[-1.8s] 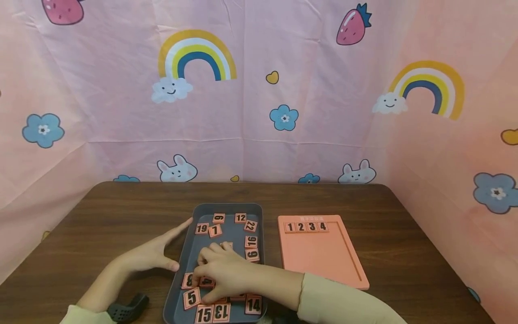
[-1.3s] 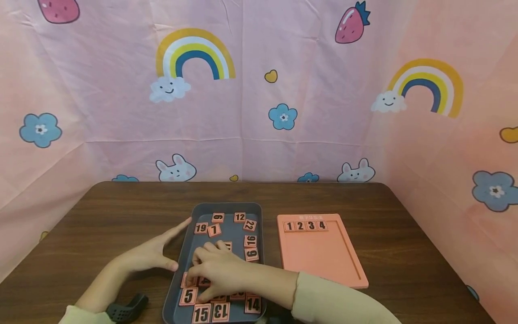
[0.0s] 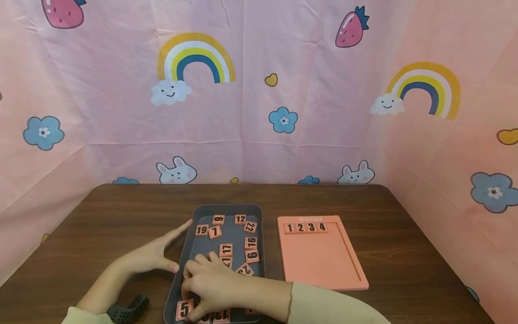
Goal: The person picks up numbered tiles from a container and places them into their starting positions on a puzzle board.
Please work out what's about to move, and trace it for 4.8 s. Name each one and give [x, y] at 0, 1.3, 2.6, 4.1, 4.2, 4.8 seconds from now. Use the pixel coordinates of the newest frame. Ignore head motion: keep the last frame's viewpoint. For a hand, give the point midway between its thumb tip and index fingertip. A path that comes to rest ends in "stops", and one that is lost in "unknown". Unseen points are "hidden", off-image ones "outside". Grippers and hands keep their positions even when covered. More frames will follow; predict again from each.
pink number 5 tile: [185, 310] [250, 263] [336, 228] stops
right hand: [179, 314] [244, 265] [327, 231] [314, 224] [310, 225] [285, 233]

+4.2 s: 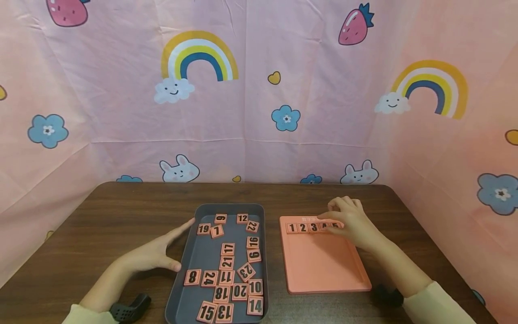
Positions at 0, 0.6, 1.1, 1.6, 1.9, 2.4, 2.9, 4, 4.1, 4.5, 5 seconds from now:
pink number 6 tile: [254, 256] [254, 256] [254, 256] [254, 256] [254, 256] [254, 255] [252, 249] [295, 237] stops
right hand: [313, 225] [287, 233] [260, 239] [243, 248] [242, 255] [243, 258] [243, 252] [285, 241] [287, 243] stops

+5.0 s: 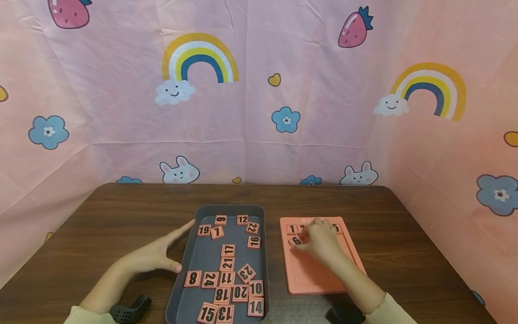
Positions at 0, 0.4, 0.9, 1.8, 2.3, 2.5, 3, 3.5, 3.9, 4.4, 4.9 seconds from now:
pink number 7 tile: [217, 232] [217, 232] [217, 232] [217, 232] [217, 232] [217, 232] [217, 232] [217, 233] [219, 231] [237, 239] [264, 241]
right hand: [288, 245] [289, 244] [287, 241] [244, 235] [216, 230] [214, 230] [211, 232] [210, 234] [213, 232] [231, 240] [257, 243]

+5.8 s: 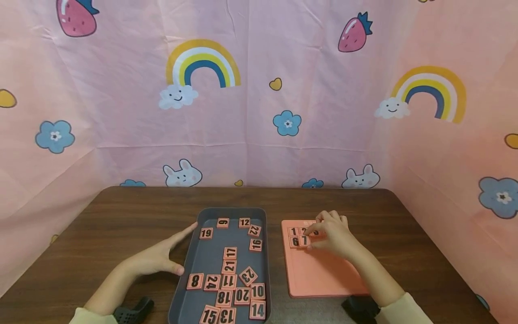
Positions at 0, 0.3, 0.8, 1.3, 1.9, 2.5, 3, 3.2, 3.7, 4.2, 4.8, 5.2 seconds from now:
pink number 8 tile: [195, 281] [195, 281] [195, 281] [195, 281] [195, 281] [195, 281] [195, 281] [195, 281] [195, 281] [193, 284] [198, 279] [204, 268]
right hand: [298, 241] [301, 241] [298, 242] [291, 237] [245, 252] [202, 269] [189, 278] [190, 278] [189, 280] [188, 281] [196, 280] [202, 270]

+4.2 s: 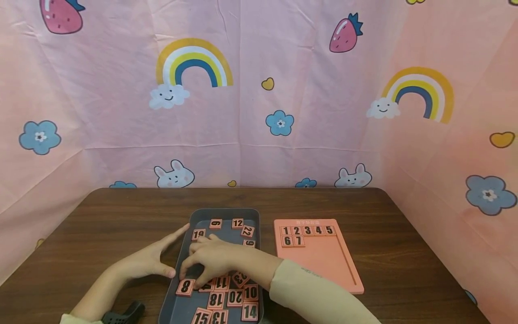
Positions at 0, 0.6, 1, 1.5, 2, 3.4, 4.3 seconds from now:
pink number 8 tile: [185, 286] [191, 282] [196, 270] [226, 249] [267, 235] [314, 241] [310, 240]
right hand: [181, 284] [188, 282] [195, 272] [221, 253] [262, 240] [307, 248] [307, 248]

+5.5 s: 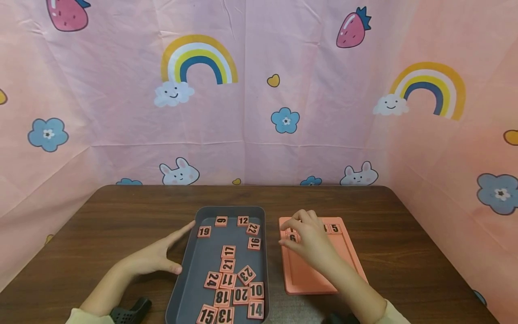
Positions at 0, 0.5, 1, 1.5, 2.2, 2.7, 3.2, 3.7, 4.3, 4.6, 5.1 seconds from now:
pink number 9 tile: [221, 221] [221, 221] [221, 221] [221, 221] [221, 221] [225, 224] [226, 221] [238, 226] [273, 231] [289, 233] [316, 237]
right hand: [272, 237] [244, 228] [221, 220] [218, 220] [212, 223] [215, 226] [217, 223] [230, 229] [264, 235] [281, 238] [306, 239]

